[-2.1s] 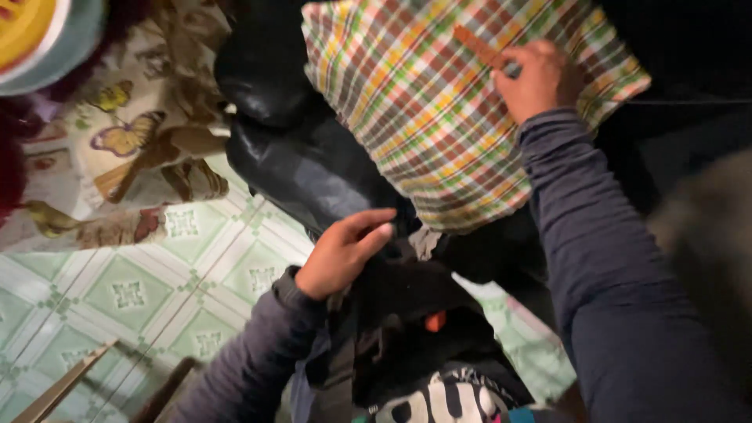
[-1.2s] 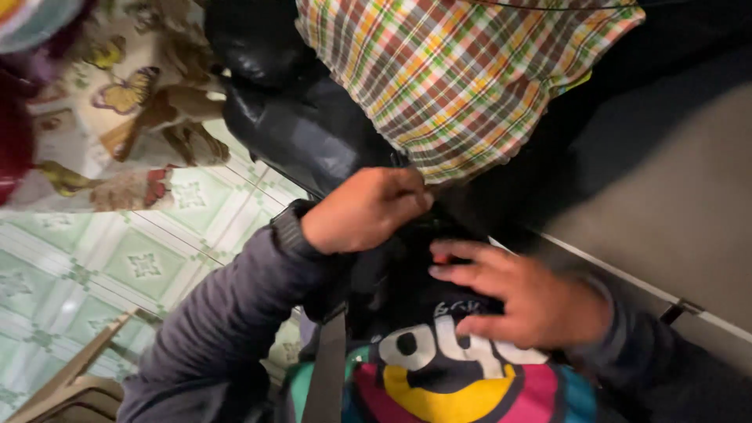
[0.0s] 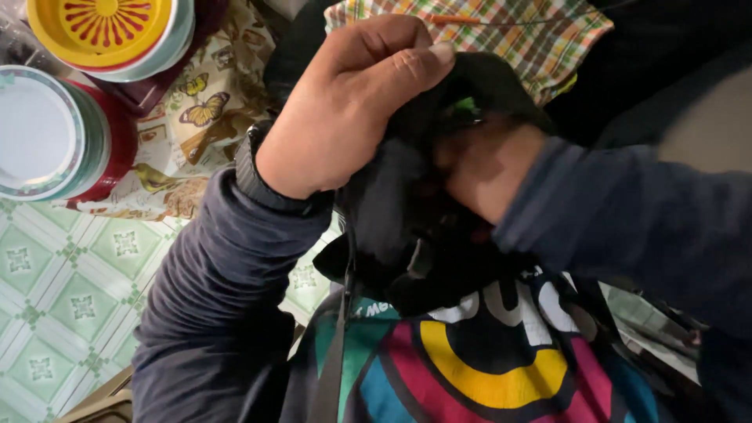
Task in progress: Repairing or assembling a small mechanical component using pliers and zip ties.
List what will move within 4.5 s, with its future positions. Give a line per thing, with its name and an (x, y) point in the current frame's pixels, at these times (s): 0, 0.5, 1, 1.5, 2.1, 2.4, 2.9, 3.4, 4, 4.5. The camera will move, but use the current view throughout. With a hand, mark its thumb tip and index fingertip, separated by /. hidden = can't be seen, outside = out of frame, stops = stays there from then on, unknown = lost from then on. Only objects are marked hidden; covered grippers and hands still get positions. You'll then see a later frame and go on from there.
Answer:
black hinged fiber cleaver: hidden hidden (552, 213) (585, 113) (521, 126) (548, 125) (532, 120) (506, 119) (489, 125) (387, 89)
long orange fiber holder: (456, 20) (456, 20) (456, 20) (456, 20) (456, 20) (456, 20) (456, 20) (456, 20) (456, 20) (476, 15)
thin black cable: (558, 19) (558, 19) (558, 19) (558, 19) (558, 19) (558, 19) (558, 19) (558, 19) (558, 19) (638, 3)
left hand: (441, 53)/(393, 101) (485, 82)/(444, 116) (480, 77)/(436, 110) (496, 130)/(495, 44) (511, 171)/(498, 69) (516, 169)/(453, 33) (505, 184)/(499, 78) (491, 188)/(483, 67) (479, 176)/(453, 88) (402, 96)/(373, 57)
right hand: (466, 207)/(453, 175) (490, 200)/(474, 169) (592, 242)/(542, 215) (642, 141)/(601, 70) (529, 184)/(541, 79) (510, 159)/(626, 108) (563, 162)/(572, 60) (536, 149)/(547, 57) (517, 155)/(558, 55) (508, 19)/(512, 7)

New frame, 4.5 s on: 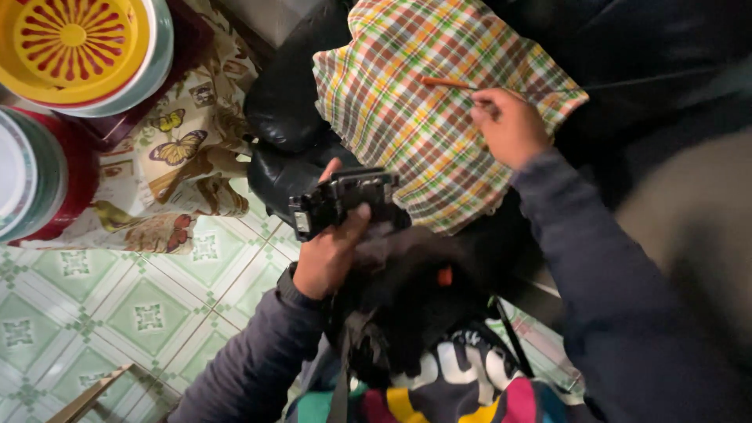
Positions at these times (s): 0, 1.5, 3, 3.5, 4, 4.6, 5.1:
black hinged fiber cleaver: (350, 199) (496, 135) (393, 207) (391, 203) (407, 204) (413, 199) (416, 192)
long orange fiber holder: (447, 82) (536, 179) (415, 259) (415, 256) (426, 254) (428, 248) (433, 237)
thin black cable: (593, 89) (496, 378) outside outside outside outside outside
left hand: (365, 211)/(337, 164) (535, 195)/(449, 34) (447, 247)/(345, 130) (445, 244)/(342, 135) (461, 252)/(359, 135) (454, 260)/(372, 129) (467, 242)/(376, 112)
right hand: (472, 112)/(477, 97) (518, 228)/(521, 213) unknown

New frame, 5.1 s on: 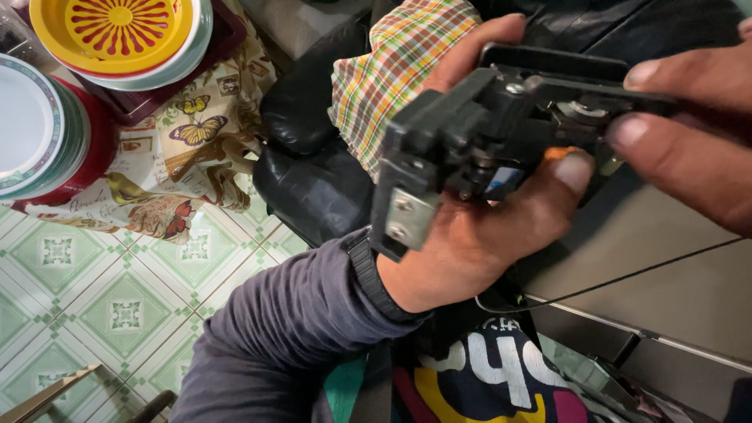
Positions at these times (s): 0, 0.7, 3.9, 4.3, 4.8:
black hinged fiber cleaver: (526, 129) (530, 129) (497, 163) stops
long orange fiber holder: (557, 155) (564, 156) (526, 202) stops
left hand: (572, 177)/(500, 54) (573, 179)/(507, 63) (540, 213)/(487, 86) (537, 209)/(487, 99) (537, 207)/(486, 92)
right hand: (652, 156)/(637, 141) (686, 143)/(656, 118) (673, 173)/(636, 163) (673, 170)/(636, 157) (673, 175)/(643, 170)

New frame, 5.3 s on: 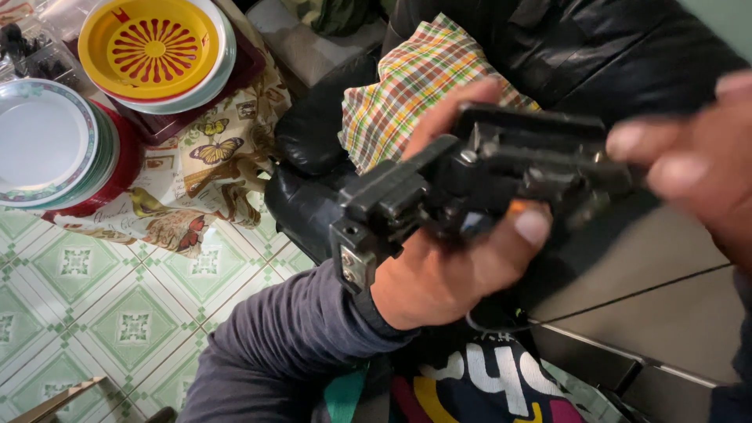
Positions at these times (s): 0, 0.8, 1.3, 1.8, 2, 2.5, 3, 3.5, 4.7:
black hinged fiber cleaver: (493, 174) (426, 170) (473, 189) (498, 178) (497, 135) (446, 116) (445, 117) (470, 109) (462, 106)
long orange fiber holder: (519, 209) (561, 154) (540, 175) (586, 194) (571, 199) (554, 187) (551, 194) (561, 203) (567, 208)
thin black cable: (541, 323) (688, 239) (689, 237) (671, 279) (643, 288) (683, 201) (657, 221) (671, 233) (681, 243)
left hand: (535, 217)/(471, 109) (441, 180)/(395, 113) (483, 212)/(461, 138) (498, 166)/(483, 153) (511, 137)/(478, 118) (432, 109)/(417, 86) (438, 120)/(422, 89) (471, 126)/(474, 99) (452, 117)/(450, 67)
right hand: (649, 169)/(631, 148) (553, 176)/(575, 130) (511, 193)/(517, 160) (555, 206)/(558, 198) (554, 222)/(554, 206) (539, 212)/(547, 204) (539, 222)/(546, 212) (544, 228)/(551, 219) (550, 234)/(558, 223)

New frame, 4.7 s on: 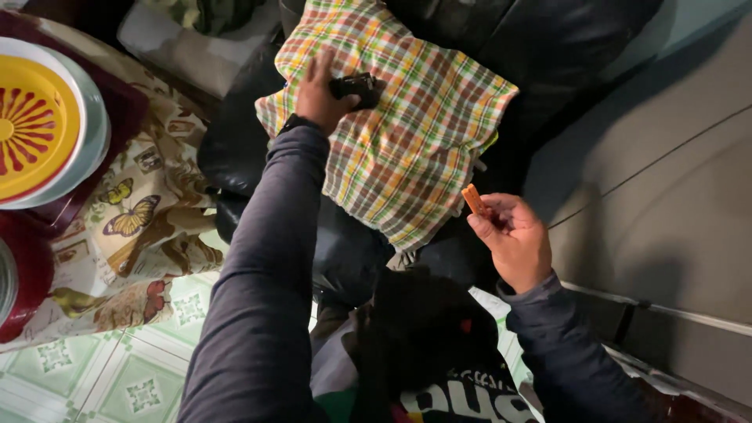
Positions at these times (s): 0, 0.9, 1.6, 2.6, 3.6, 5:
black hinged fiber cleaver: (355, 90) (340, 92) stops
long orange fiber holder: (475, 201) (382, 247) (392, 125) (378, 128) stops
thin black cable: (599, 197) (545, 256) (575, 206) (472, 276) (470, 326) (468, 291)
small orange connector cap: hidden hidden (472, 173) (444, 242) (475, 285) (481, 288)
left hand: (353, 101)/(327, 47) (385, 252)/(393, 225) (393, 129)/(391, 125) (447, 267)/(445, 252) (476, 305)/(471, 286) (463, 295)/(465, 293)
right hand: (473, 219)/(480, 202) (419, 259)/(425, 247) (494, 208)/(501, 206) (479, 253)/(478, 230) (478, 289)/(487, 280) (477, 293)/(476, 284)

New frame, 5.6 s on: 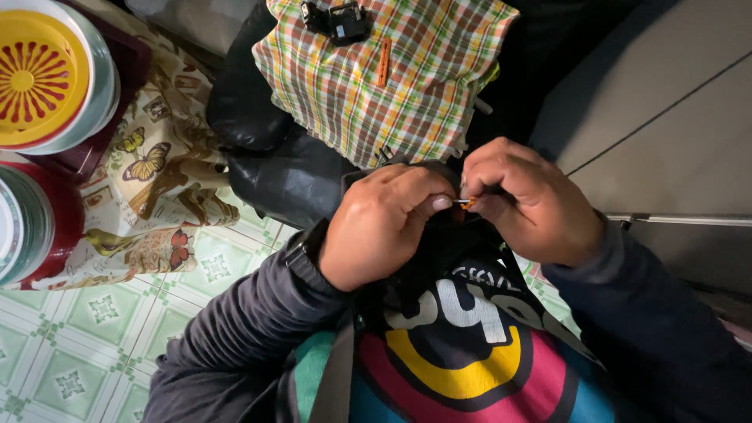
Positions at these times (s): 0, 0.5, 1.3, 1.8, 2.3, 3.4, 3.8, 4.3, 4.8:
thin black cable: (458, 202) (448, 233) (415, 145) (402, 167) (466, 179) (458, 232) (465, 229) (462, 252) (461, 263)
left hand: (444, 201)/(448, 198) (409, 174)/(410, 172) (397, 162)/(400, 160) (400, 148)/(404, 146) (453, 184)/(453, 177) (442, 225)/(443, 213) (456, 230)/(450, 218) (462, 230)/(457, 221) (470, 236)/(461, 224)
right hand: (465, 201)/(473, 191) (484, 169)/(486, 162) (425, 87)/(433, 72) (409, 49)/(412, 37) (475, 190)/(478, 171) (469, 253)/(466, 242) (478, 229)/(486, 212) (470, 230)/(481, 219) (478, 236)/(487, 223)

